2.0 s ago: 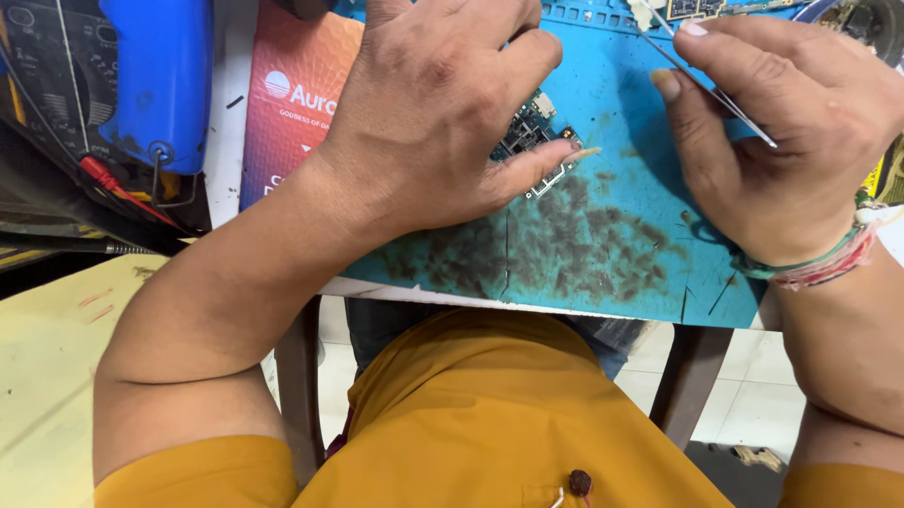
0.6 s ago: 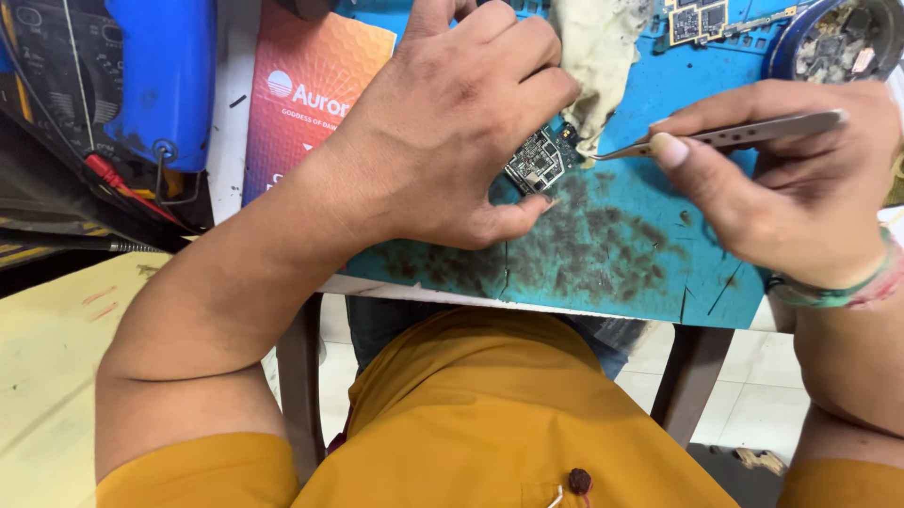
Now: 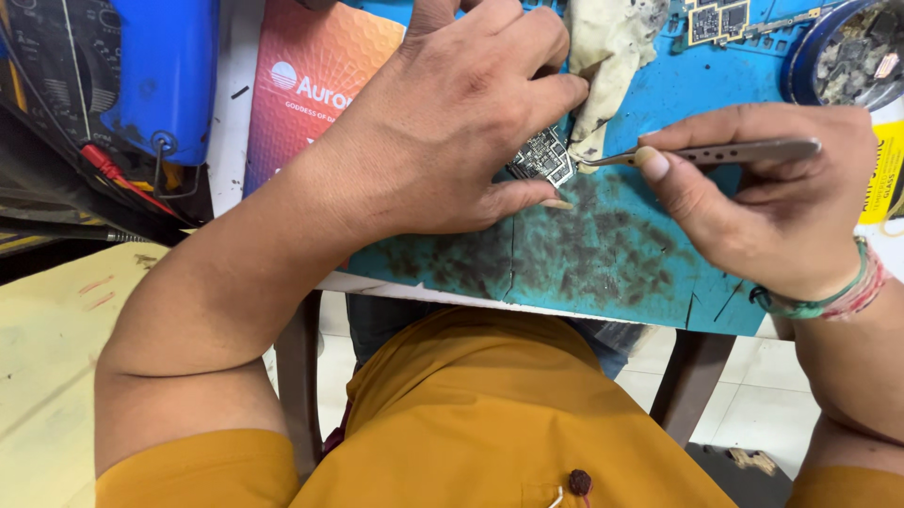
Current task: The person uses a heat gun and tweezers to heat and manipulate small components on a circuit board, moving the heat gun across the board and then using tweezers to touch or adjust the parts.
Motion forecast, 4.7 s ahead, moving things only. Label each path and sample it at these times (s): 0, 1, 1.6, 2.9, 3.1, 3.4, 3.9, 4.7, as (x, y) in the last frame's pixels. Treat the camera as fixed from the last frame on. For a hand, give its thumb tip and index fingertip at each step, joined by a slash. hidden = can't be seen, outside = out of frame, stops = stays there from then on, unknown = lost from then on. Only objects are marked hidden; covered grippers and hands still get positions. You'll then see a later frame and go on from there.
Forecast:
metal tweezers: (702, 155) (677, 194) (738, 173) (683, 177) (679, 175) stops
left hand: (545, 202)/(562, 107) (551, 192)/(575, 85) (550, 200)/(576, 81) (542, 197)/(521, 91) (544, 191)/(520, 94) stops
right hand: (651, 154)/(657, 140) (640, 180)/(642, 166) (684, 168)/(690, 155) (639, 159)/(638, 149) (639, 161)/(640, 147) (635, 163)/(636, 149) (634, 159)/(635, 144) (636, 156)/(642, 142)

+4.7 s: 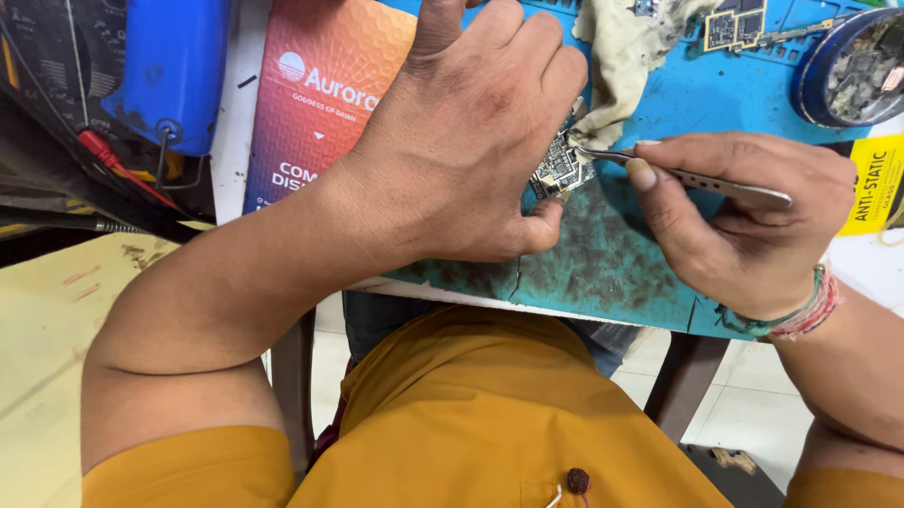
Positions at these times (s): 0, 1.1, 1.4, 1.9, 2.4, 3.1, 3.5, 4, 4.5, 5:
metal tweezers: (692, 179) (689, 176) (697, 168) (713, 159) (751, 151) (717, 179) (709, 189) (723, 179) (722, 181) (777, 156)
left hand: (556, 200)/(542, 101) (560, 201)/(544, 106) (558, 203)/(556, 108) (551, 214)/(576, 118) (570, 214)/(554, 108) (544, 209)/(559, 133) (543, 209)/(563, 133) (544, 211)/(566, 133) (544, 209)/(578, 127) (543, 215)/(575, 126)
right hand: (652, 161)/(659, 147) (644, 155)/(653, 143) (650, 162)/(660, 148) (657, 156)/(668, 142) (694, 144)/(703, 134) (665, 169)/(664, 158) (657, 176)/(653, 164) (667, 176)/(660, 160) (672, 172)/(670, 159) (713, 150)/(731, 134)

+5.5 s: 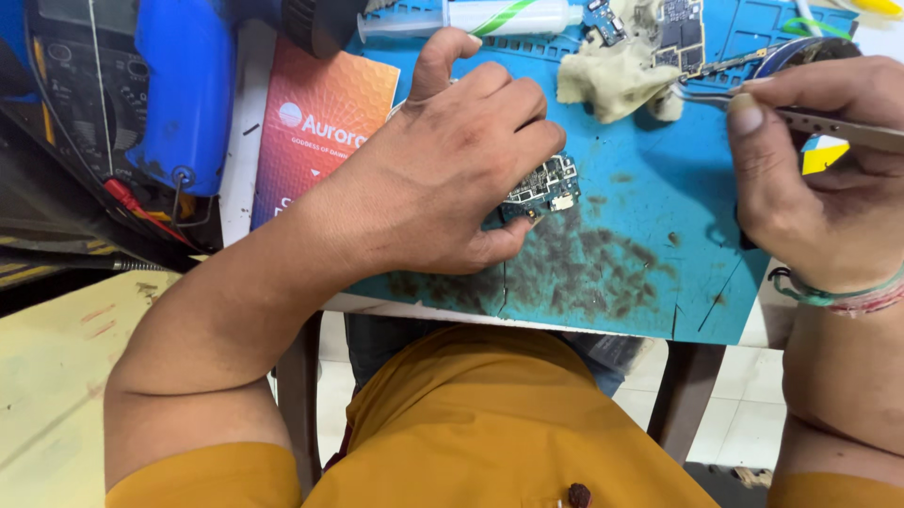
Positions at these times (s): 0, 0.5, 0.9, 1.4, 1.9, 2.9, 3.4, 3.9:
metal tweezers: (798, 117) (720, 177) (761, 165) (744, 165) (693, 186) (690, 178) (687, 193) (707, 180)
stained off-white cloth: (619, 79) (602, 96) (606, 93) (603, 86) (596, 104) (594, 97) (594, 104) (592, 95)
right hand: (761, 131)/(768, 118) (678, 165)/(692, 152) (712, 154)/(732, 144) (695, 167)/(718, 159) (650, 177)/(675, 173) (649, 167)/(672, 165) (640, 180)/(651, 176) (646, 169)/(665, 165)

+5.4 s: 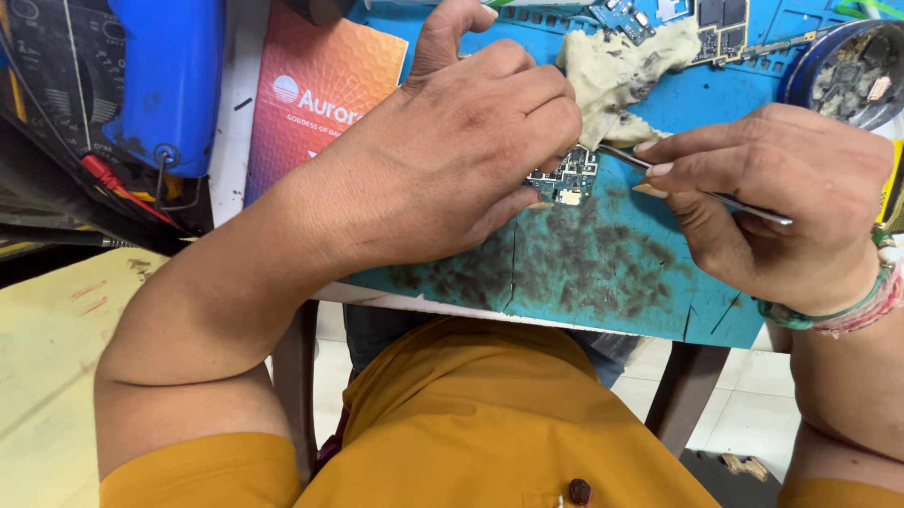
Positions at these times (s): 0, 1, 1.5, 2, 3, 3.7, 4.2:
metal tweezers: (699, 189) (689, 196) (694, 192) (692, 193) (874, 92) (844, 149) (828, 252)
small phone circuit board: (564, 172) (561, 176) (560, 173) (559, 172) (562, 162) (560, 191) (560, 191)
stained off-white cloth: (614, 79) (616, 90) (614, 88) (611, 86) (694, 43) (759, 78) hidden
left hand: (531, 202)/(549, 146) (524, 195)/(538, 150) (525, 192)/(531, 156) (525, 191)/(531, 155) (522, 192)/(536, 163) (585, 213)/(551, 141) unknown
right hand: (643, 172)/(661, 175) (642, 176)/(653, 183) (644, 176)/(659, 179) (646, 175)/(660, 181) (833, 125)/(838, 92) (821, 124)/(807, 101) (802, 190)/(849, 65)

